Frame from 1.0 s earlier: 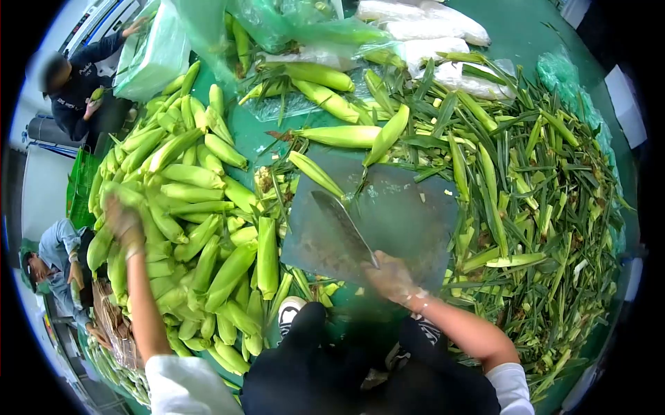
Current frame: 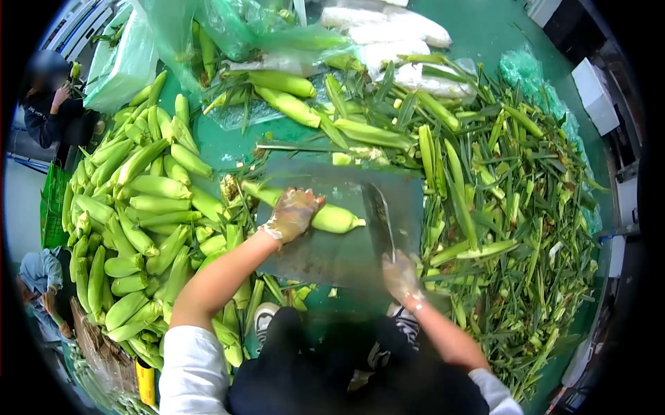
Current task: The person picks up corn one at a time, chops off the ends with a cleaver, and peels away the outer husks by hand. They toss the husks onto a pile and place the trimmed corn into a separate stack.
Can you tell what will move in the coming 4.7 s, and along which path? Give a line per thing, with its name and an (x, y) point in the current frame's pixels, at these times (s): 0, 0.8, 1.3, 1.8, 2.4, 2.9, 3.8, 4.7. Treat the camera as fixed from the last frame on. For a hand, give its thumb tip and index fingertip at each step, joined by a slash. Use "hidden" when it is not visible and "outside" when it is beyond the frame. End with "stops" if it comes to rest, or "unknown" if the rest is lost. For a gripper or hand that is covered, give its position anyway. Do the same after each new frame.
steel cleaver: (379, 220) (369, 198) (432, 202) (413, 210) (400, 217) (415, 230) (399, 189) (451, 206)
green corn ear in husk: (317, 214) (334, 212) (91, 224) hidden hidden hidden hidden hidden
pale green corn ear in husk: (288, 106) (288, 106) (288, 106) (289, 104) (290, 109) (315, 153) (331, 211) (117, 295)
left hand: (309, 212)/(317, 201) (323, 237)/(323, 212) (84, 249)/(76, 228) (294, 95)/(275, 100) (296, 103)/(280, 100) (317, 181)/(310, 162) (339, 190)/(332, 185) (134, 286)/(117, 273)
right hand: (384, 257)/(392, 259) (384, 226)/(395, 227) (444, 234)/(447, 235) (424, 243)/(426, 242) (410, 259)/(419, 257) (424, 269)/(429, 271) (398, 217)/(400, 224) (445, 245)/(450, 250)

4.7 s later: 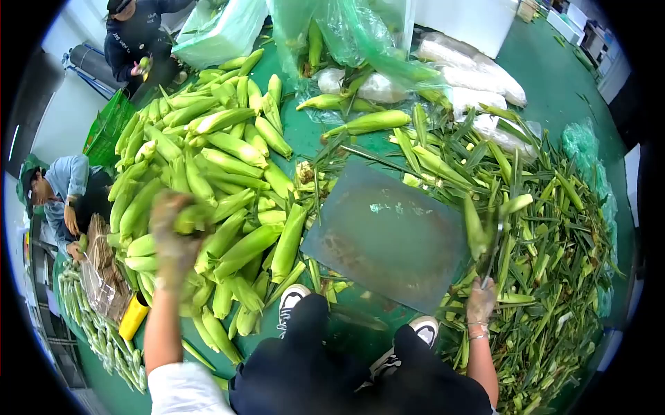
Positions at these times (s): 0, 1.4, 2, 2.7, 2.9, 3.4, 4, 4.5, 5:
steel cleaver: (492, 247) (449, 264) (522, 166) (467, 245) (470, 241) (438, 234) (429, 226) stops
long green corn ear in husk: (374, 122) (377, 211) (382, 226) (229, 199) (143, 199) (180, 159) (360, 225) (349, 209) (352, 212)
left hand: (204, 219)/(195, 199) (389, 213)/(392, 214) (390, 238)/(390, 221) (240, 200)/(233, 184) (147, 196)/(138, 187) (196, 160)/(193, 140) (358, 242)/(364, 203) (315, 198)/(317, 193) (309, 193)/(312, 195)
right hand: (478, 279)/(480, 285) (435, 292)/(437, 296) (486, 233)/(485, 234) (468, 287)/(469, 286) (467, 274)/(470, 277) (428, 274)/(437, 268) (369, 233)/(373, 240) (361, 223)/(358, 221) (380, 233)/(375, 234)

